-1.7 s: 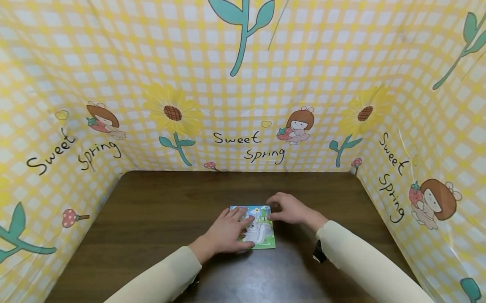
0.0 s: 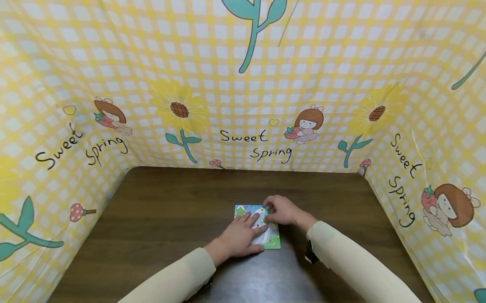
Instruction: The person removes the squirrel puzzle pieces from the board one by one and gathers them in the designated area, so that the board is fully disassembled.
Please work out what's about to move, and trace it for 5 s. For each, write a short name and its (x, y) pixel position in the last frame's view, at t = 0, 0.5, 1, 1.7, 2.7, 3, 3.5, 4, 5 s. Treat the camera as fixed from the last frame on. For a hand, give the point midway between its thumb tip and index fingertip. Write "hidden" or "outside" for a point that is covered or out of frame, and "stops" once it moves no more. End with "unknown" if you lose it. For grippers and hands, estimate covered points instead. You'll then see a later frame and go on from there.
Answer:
puzzle corner piece with sun and trees: (268, 212) (269, 212) (269, 212) (270, 210) (327, 214) (330, 214) stops
left hand: (258, 235) (258, 235) (258, 235) (258, 235) (238, 236) stops
right hand: (256, 212) (259, 211) (259, 211) (263, 206) (318, 208) (322, 209) (325, 208) (325, 209) (251, 206)

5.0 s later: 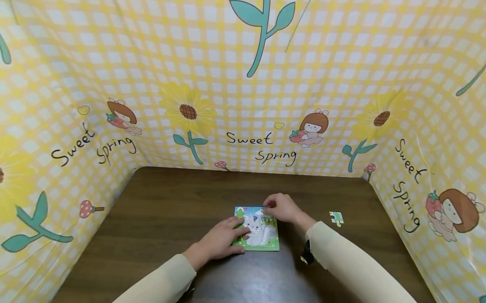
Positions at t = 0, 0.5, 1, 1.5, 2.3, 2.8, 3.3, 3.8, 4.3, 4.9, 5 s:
puzzle piece with blue sky and squirrel ear: (256, 213) (256, 213) (256, 213) (255, 212) (256, 213) (258, 209) (291, 206) (313, 213) stops
right hand: (256, 208) (251, 212) (250, 212) (250, 211) (250, 210) (255, 206) (287, 203) (307, 209) stops

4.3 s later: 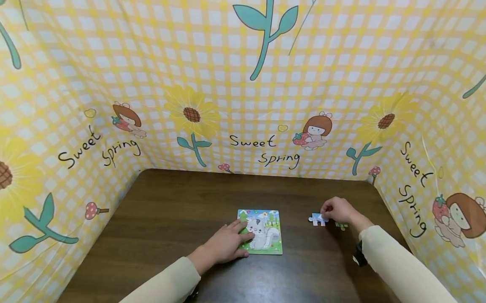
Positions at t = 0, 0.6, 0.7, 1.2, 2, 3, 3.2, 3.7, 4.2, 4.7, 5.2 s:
puzzle corner piece with green treetop: (245, 216) (245, 216) (245, 216) (245, 216) (245, 216) (244, 217) (245, 217) (246, 216) (260, 213) (290, 213) (299, 216)
right hand: (312, 215) (312, 215) (312, 215) (301, 206) (244, 217) (240, 215) (241, 213) (240, 212) (255, 207) (283, 207) (292, 210)

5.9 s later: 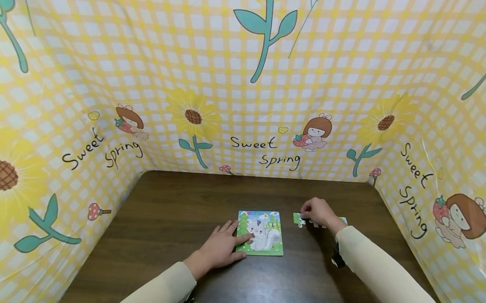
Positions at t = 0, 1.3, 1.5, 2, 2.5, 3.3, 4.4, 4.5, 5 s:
puzzle piece with squirrel tail: (273, 234) (273, 234) (272, 233) (271, 232) (274, 237) (278, 241) (336, 242) (341, 243) (349, 250)
left hand: (242, 242) (259, 253) stops
right hand: (292, 213) (264, 227) (264, 228) (262, 227) (267, 233) (273, 238) (327, 233) (332, 235) (341, 241)

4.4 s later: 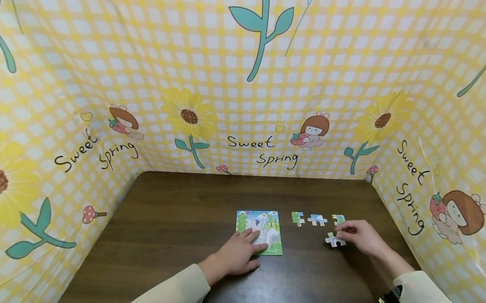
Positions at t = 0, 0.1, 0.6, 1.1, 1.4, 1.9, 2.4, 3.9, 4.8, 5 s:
puzzle piece with squirrel tail: (335, 240) (340, 241) (348, 248) stops
puzzle piece with white squirrel face: (259, 229) (259, 229) (259, 229) (259, 229) (259, 229) (259, 229) (259, 229) (256, 230) (289, 232) (306, 236)
right hand: (325, 231) (330, 233) (339, 239) (337, 239) (337, 239) (316, 224) (263, 223) (249, 225) (279, 220) (296, 222)

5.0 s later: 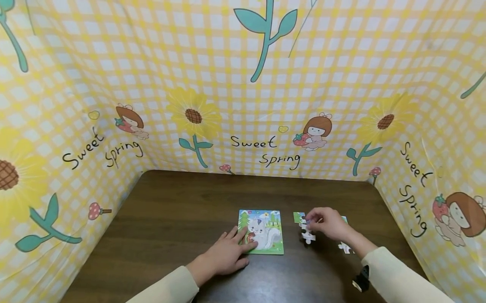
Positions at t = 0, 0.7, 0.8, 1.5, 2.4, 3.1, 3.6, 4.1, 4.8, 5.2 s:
puzzle piece with white squirrel face: (308, 236) (326, 244) (326, 245) (326, 245) hidden (326, 243) stops
puzzle edge piece with green tree: (244, 229) (244, 229) (244, 229) (244, 229) (244, 229) (244, 229) (245, 230) (246, 228) (266, 225) (296, 232)
right hand: (298, 222) (313, 233) (313, 234) (313, 234) (250, 221) (241, 228) (239, 224) (242, 225) (261, 221) (288, 228)

